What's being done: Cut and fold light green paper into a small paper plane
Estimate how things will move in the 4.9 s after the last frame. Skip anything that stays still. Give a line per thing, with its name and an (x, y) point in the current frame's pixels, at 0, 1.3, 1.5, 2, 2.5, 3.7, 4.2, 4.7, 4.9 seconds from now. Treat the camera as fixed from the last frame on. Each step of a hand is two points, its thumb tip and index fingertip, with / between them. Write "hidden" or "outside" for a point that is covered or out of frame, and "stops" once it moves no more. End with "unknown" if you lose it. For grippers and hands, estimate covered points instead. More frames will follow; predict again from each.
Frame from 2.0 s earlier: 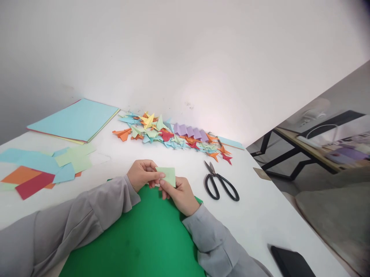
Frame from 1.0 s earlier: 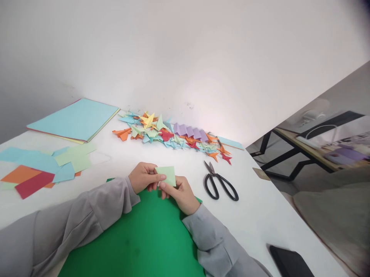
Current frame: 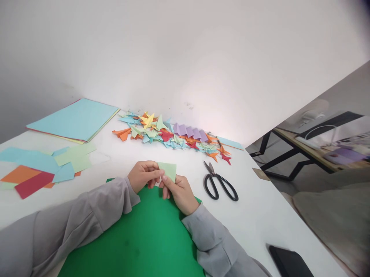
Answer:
left hand: (166, 170)/(160, 177) (165, 168)/(162, 175) (164, 169)/(164, 169) (164, 169)/(161, 168) stops
right hand: (163, 175)/(159, 188) (164, 176)/(162, 192) (163, 176)/(162, 194) (163, 176)/(167, 174) (166, 175)/(167, 170) (167, 176)/(163, 171) (167, 175)/(167, 168) (167, 174)/(165, 172) (165, 173)/(164, 172)

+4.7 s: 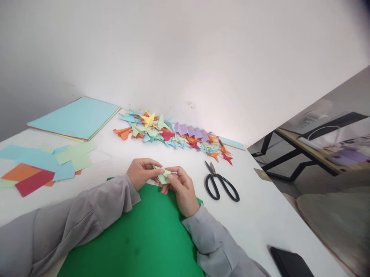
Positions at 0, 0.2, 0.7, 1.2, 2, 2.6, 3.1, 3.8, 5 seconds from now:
light green folded paper: (164, 176) (163, 175) (163, 175) (158, 177) (159, 178) (158, 178) (159, 178) stops
left hand: (166, 171)/(162, 168) (166, 172)/(162, 168) (166, 169)/(162, 166) (163, 168)/(163, 163) (162, 165)/(162, 164) (165, 169)/(162, 167) (165, 170)/(162, 167) (165, 168)/(162, 170) (165, 172)/(162, 173)
right hand: (168, 173)/(165, 171) (166, 172)/(164, 171) (167, 172)/(167, 174) (163, 173)/(163, 180) stops

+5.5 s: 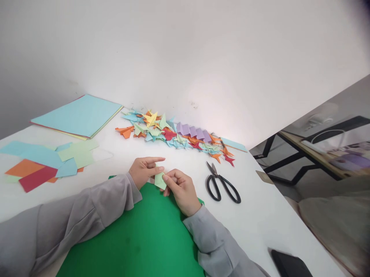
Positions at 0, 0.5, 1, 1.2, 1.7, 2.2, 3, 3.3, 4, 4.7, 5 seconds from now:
light green folded paper: (160, 180) (161, 179) (161, 178) (161, 175) (161, 178) (160, 183) (162, 186) (163, 185) (162, 191) (164, 180) (172, 170)
left hand: (166, 167)/(165, 159) (166, 167)/(165, 162) (167, 170)/(166, 164) (168, 178)/(167, 166) (167, 173)/(167, 166) (167, 180)/(168, 171) (167, 177)/(167, 169) (167, 169)/(167, 164) (168, 180)/(169, 171) (166, 167)/(165, 162) (167, 173)/(164, 164)
right hand: (163, 175)/(165, 180) (164, 176)/(165, 181) (165, 177)/(163, 184) (165, 177)/(162, 181) (165, 178)/(165, 185) (163, 182)/(169, 198) (164, 180)/(167, 197) (164, 180)/(170, 197) (165, 183)/(169, 197) (162, 182)/(166, 191) (174, 171)/(175, 178)

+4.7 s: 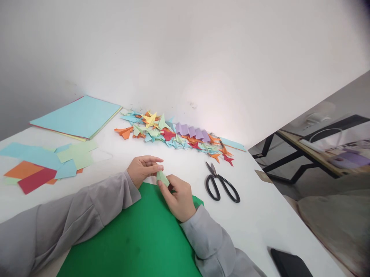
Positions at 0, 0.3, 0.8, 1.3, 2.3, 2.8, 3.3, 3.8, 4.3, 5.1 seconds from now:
light green folded paper: (162, 179) (170, 170) (174, 174) (172, 176) (173, 181) (170, 185) (173, 172) (168, 163) (169, 168) (173, 165)
left hand: (164, 166)/(163, 162) (166, 173)/(163, 164) (169, 179)/(166, 171) (170, 180)/(167, 175) (173, 188)/(170, 193) (171, 188)/(166, 198) (172, 178)/(166, 189) (173, 171)/(170, 178) (172, 173)/(171, 181) (172, 173)/(169, 185)
right hand: (161, 182)/(165, 191) (173, 171)/(174, 178) (167, 172)/(168, 182) (168, 171)/(174, 180) (165, 174)/(170, 182) (164, 176)/(168, 191) (167, 168)/(169, 186) (167, 155)/(172, 174) (172, 153)/(173, 176) (167, 157)/(172, 172)

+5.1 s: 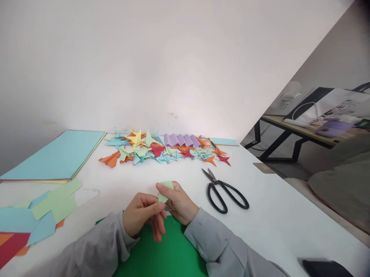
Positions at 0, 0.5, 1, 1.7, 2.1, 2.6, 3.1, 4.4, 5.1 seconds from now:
light green folded paper: (165, 192) (159, 188) (159, 197) (155, 191) (155, 196) (155, 197) (154, 201) (155, 192) (151, 186)
left hand: (166, 203)/(165, 218) (163, 195)/(163, 206) (159, 193)/(161, 192) (154, 187)/(155, 181) (155, 188)/(156, 185) (157, 192)/(154, 192) (156, 191)/(155, 194) (155, 190)/(149, 185) (154, 189)/(149, 190)
right hand: (157, 184)/(166, 200) (159, 180)/(165, 199) (161, 181)/(168, 202) (158, 188)/(158, 182) (158, 189)/(159, 189) (158, 187)/(160, 192) (155, 191)/(158, 195) (159, 183)/(162, 193) (157, 185)/(157, 185)

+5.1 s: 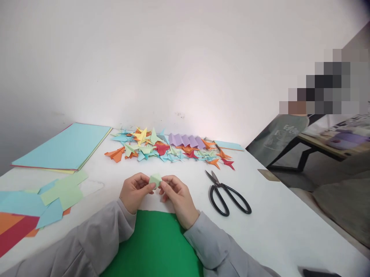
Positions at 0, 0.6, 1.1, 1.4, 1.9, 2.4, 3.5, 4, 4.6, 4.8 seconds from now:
light green folded paper: (156, 182) (158, 187) (159, 192) (159, 188) (157, 185) (156, 190) (159, 188) (158, 188) (163, 192) (160, 189)
left hand: (158, 185)/(153, 186) (157, 183)/(156, 180) (156, 186)/(158, 183) (156, 183)/(156, 180) (161, 190)/(157, 177) (154, 192)/(161, 181) (157, 191)/(162, 180) (154, 187)/(158, 179) (158, 190)/(164, 186) (153, 191)/(161, 184)

